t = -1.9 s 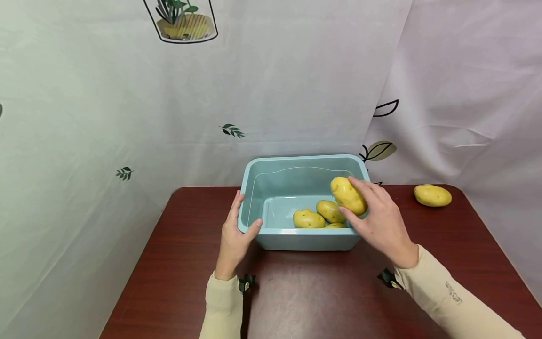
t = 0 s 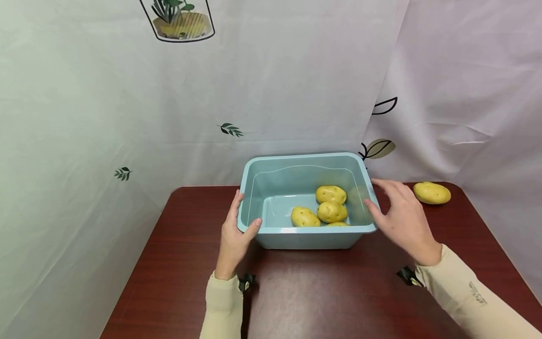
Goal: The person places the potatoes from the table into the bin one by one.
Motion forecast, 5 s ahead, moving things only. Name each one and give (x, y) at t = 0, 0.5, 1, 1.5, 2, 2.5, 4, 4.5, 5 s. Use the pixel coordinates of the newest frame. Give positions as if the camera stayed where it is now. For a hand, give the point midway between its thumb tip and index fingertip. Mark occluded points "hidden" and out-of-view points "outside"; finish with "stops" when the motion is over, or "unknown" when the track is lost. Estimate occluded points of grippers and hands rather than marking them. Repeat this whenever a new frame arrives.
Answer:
right hand: (370, 193) (379, 190) (391, 188) (404, 188) (419, 190) (421, 189) (429, 188) stops

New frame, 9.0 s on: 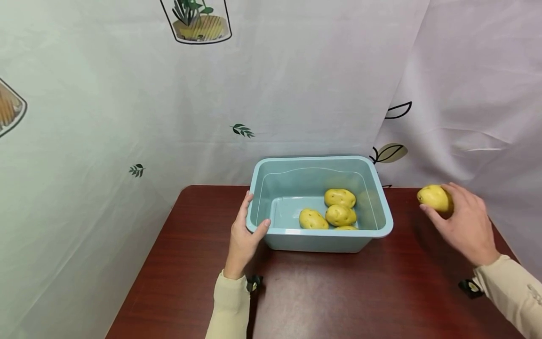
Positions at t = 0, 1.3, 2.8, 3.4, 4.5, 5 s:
yellow potato: (436, 198) (422, 194) (399, 186) (386, 185) (364, 190) (361, 192)
right hand: (435, 198) (419, 194) (395, 190) (381, 188) (360, 194) (355, 197)

